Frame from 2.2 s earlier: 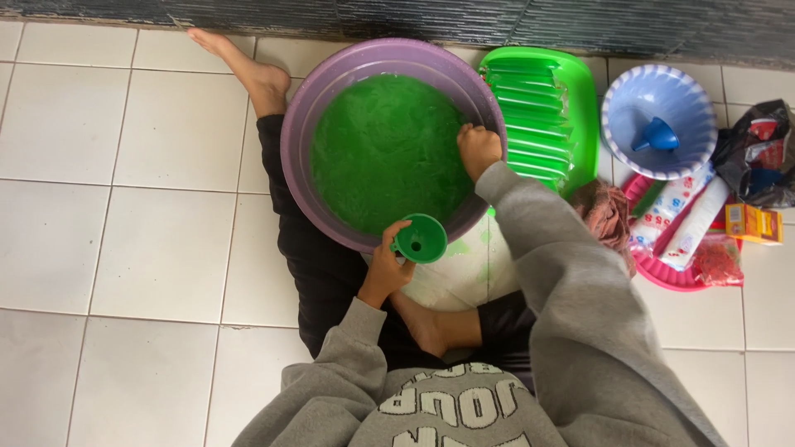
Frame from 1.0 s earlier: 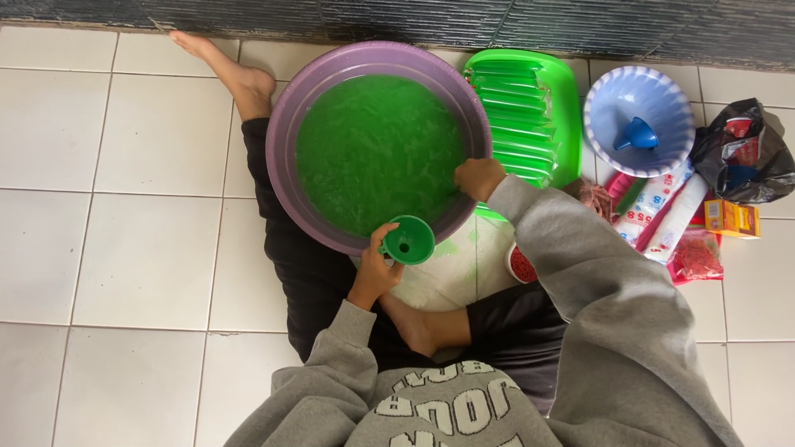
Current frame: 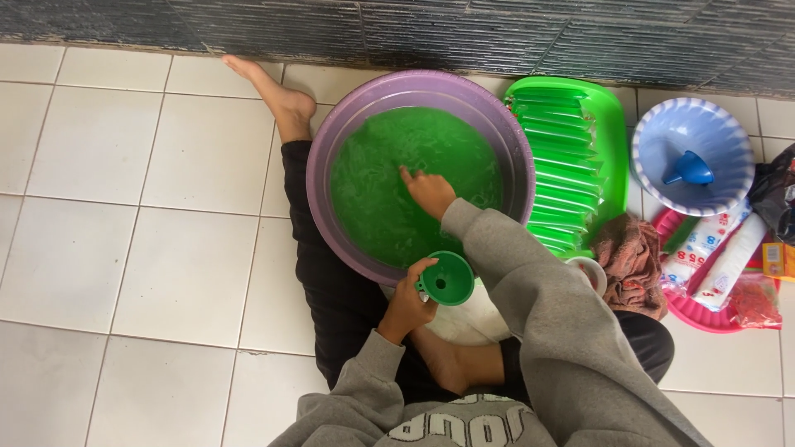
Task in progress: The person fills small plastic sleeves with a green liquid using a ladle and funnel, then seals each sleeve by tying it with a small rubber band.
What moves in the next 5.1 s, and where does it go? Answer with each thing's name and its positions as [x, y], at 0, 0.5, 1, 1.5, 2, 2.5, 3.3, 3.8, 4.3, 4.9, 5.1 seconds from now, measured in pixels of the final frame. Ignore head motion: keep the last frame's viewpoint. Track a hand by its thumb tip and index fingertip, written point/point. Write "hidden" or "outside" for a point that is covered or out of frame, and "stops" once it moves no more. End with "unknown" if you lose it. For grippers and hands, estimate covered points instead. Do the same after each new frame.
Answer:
metal ladle: [400, 170] [462, 231] [432, 194] [404, 161] [445, 227] [429, 219] [403, 206] [490, 213] [458, 142] [411, 213] [454, 224]
right hand: [420, 184]/[403, 171] [480, 231]/[476, 236] [494, 169]/[492, 160] [417, 173]/[406, 160] [456, 227]/[458, 230] [495, 173]/[492, 178] [421, 211]/[410, 207] [513, 209]/[511, 218] [474, 162]/[466, 146] [429, 213]/[413, 214] [472, 217]/[473, 218]

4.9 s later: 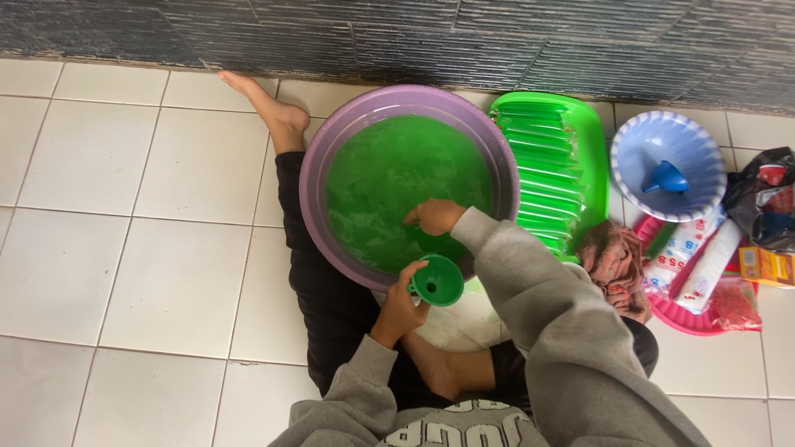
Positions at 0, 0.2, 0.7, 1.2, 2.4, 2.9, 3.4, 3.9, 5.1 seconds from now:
green plastic funnel: [437, 281] [437, 278] [436, 278] [440, 282] [440, 281] [443, 281] [439, 279] [440, 281] [427, 296]
metal ladle: [405, 225] [448, 236] [425, 206] [402, 176] [449, 158] [403, 223] [490, 208] [443, 152] [493, 217]
left hand: [429, 290]/[425, 257] [430, 292]/[424, 259] [431, 290]/[423, 258] [432, 287]/[429, 255] [433, 289]/[429, 259] [435, 288]/[432, 256] [435, 291]/[429, 260] [433, 290]/[429, 259] [427, 308]/[410, 279]
right hand: [423, 225]/[407, 226] [464, 229]/[466, 229] [482, 176]/[480, 174] [415, 192]/[402, 179] [461, 171]/[458, 161] [413, 225]/[405, 224] [511, 200]/[511, 204] [454, 172]/[449, 160] [511, 223]/[507, 218]

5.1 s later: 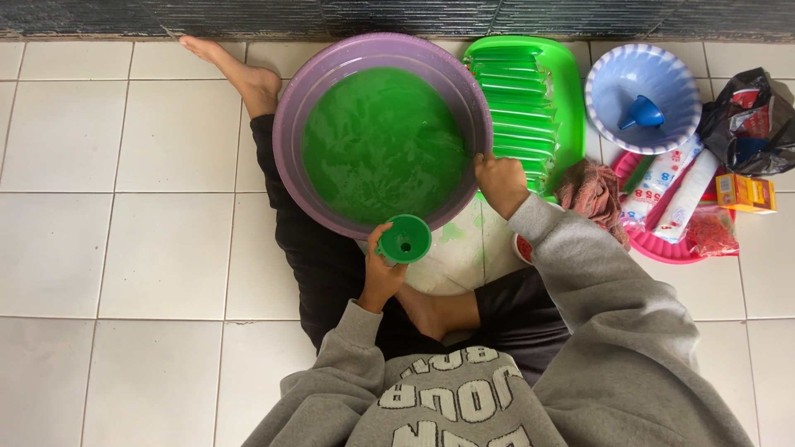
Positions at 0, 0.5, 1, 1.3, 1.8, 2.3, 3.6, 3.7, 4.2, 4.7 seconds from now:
green plastic funnel: [405, 240] [404, 240] [405, 240] [409, 241] [417, 237] [424, 208] [419, 187] [416, 183] [405, 172] [393, 172]
metal ladle: [470, 163] [448, 202] [423, 214] [417, 210] [455, 185] [471, 185] [484, 180] [485, 174] [519, 124] [482, 138]
clear plastic sleeve: hidden hidden hidden hidden hidden hidden [421, 233] [418, 230] [412, 215] [398, 219]
left hand: [406, 251]/[388, 224] [406, 251]/[388, 223] [408, 251]/[389, 221] [410, 251]/[392, 218] [420, 255]/[400, 214] [432, 229]/[405, 185] [414, 206]/[388, 156] [410, 203]/[383, 152] [396, 199]/[379, 149] [390, 189]/[361, 145]
right hand: [488, 168]/[484, 163] [470, 190]/[467, 191] [441, 216]/[442, 218] [441, 216]/[443, 218] [490, 182]/[493, 182] [521, 181]/[525, 182] [565, 219]/[571, 190] [568, 220]/[575, 190] [615, 190]/[625, 169] [519, 165]/[515, 161]

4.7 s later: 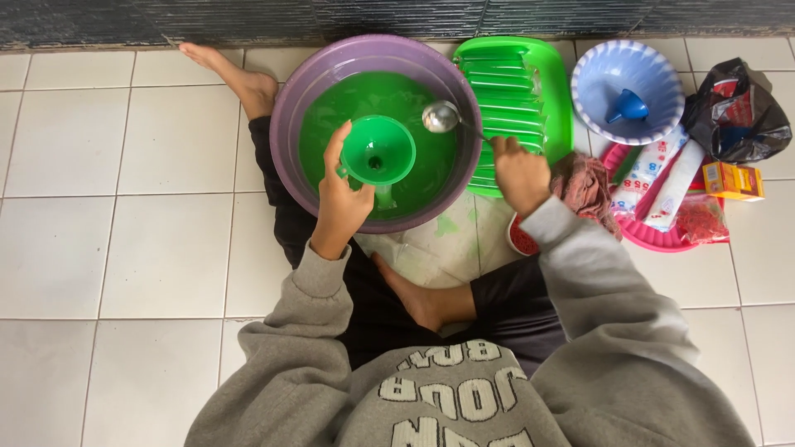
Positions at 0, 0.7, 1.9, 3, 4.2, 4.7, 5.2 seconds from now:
green plastic funnel: [378, 150] [375, 183] [408, 182] [394, 178] [387, 179] [380, 169] [381, 177]
metal ladle: [467, 127] [454, 145] [481, 161] [491, 131] [450, 102] [451, 100] [444, 147]
clear plastic sleeve: [384, 196] [396, 228] [413, 220] [406, 220] [394, 223] hidden hidden
left hand: [376, 169]/[345, 123] [380, 195]/[343, 144] [414, 207]/[378, 153] [405, 202]/[370, 150] [397, 201]/[361, 154] [382, 189]/[353, 144] [383, 185]/[354, 146]
right hand: [504, 151]/[500, 148] [491, 153]/[491, 153] [566, 177]/[551, 155] [586, 158]/[574, 135] [528, 166]/[528, 144] [541, 173]/[548, 158] [472, 179]/[474, 174]

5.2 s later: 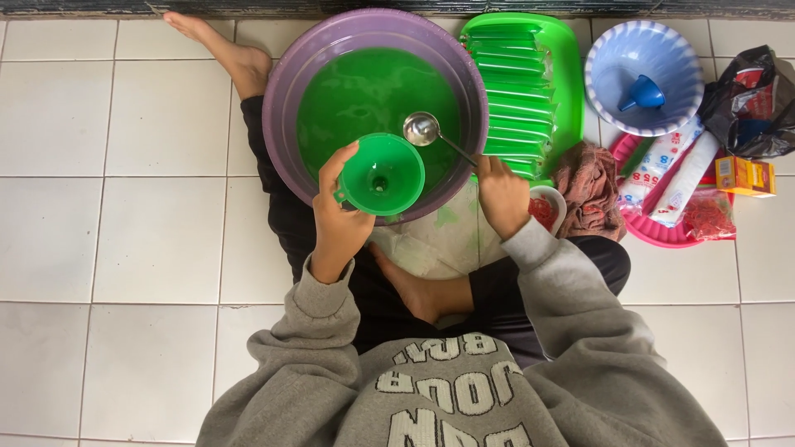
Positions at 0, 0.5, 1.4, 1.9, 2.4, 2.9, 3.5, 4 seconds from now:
green plastic funnel: [380, 174] [374, 185] [395, 168] [418, 198] [455, 231] [453, 228] [493, 200] [485, 237]
metal ladle: [450, 143] [454, 143] [467, 139] [525, 195] [477, 270] stops
clear plastic sleeve: hidden hidden [403, 212] hidden hidden hidden [437, 224] [453, 217]
left hand: [382, 181]/[350, 139] [380, 198]/[340, 149] [406, 195]/[363, 140] [422, 212]/[384, 155] [447, 236]/[439, 187] [450, 227]/[440, 185] [444, 222]/[423, 178] [458, 213]/[424, 168]
right hand: [477, 169]/[479, 163] [486, 161]/[488, 157] [566, 184]/[560, 170] [576, 221]/[576, 208] [473, 278]/[476, 268] [477, 246]/[482, 239] [498, 220]/[505, 214] [463, 226]/[463, 212]

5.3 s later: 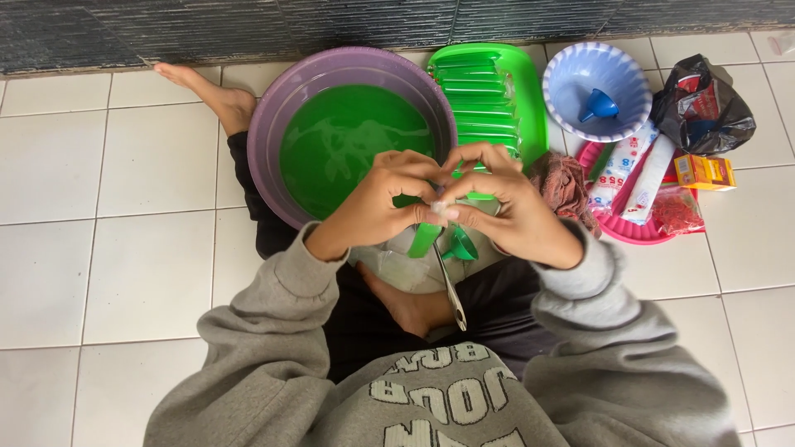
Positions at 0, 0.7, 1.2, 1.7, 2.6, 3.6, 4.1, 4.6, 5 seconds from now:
clear plastic sleeve: [426, 235] [434, 230] [439, 236] [437, 246] [432, 224] [493, 279] [487, 240] stops
left hand: [450, 220]/[435, 216] [449, 206]/[429, 211] [444, 211]/[427, 224] [447, 217]/[437, 234] [427, 181]/[430, 197] [510, 252]/[501, 265] [506, 206]/[506, 208] [497, 202]/[498, 208] [501, 202]/[500, 208]
right hand: [443, 209]/[438, 206] [440, 218]/[433, 196] [438, 221]/[423, 218] [444, 233]/[421, 222] [422, 252]/[433, 225] [445, 297]/[444, 314] [500, 224]/[500, 218] [502, 223]/[505, 225] [500, 208]/[501, 204]

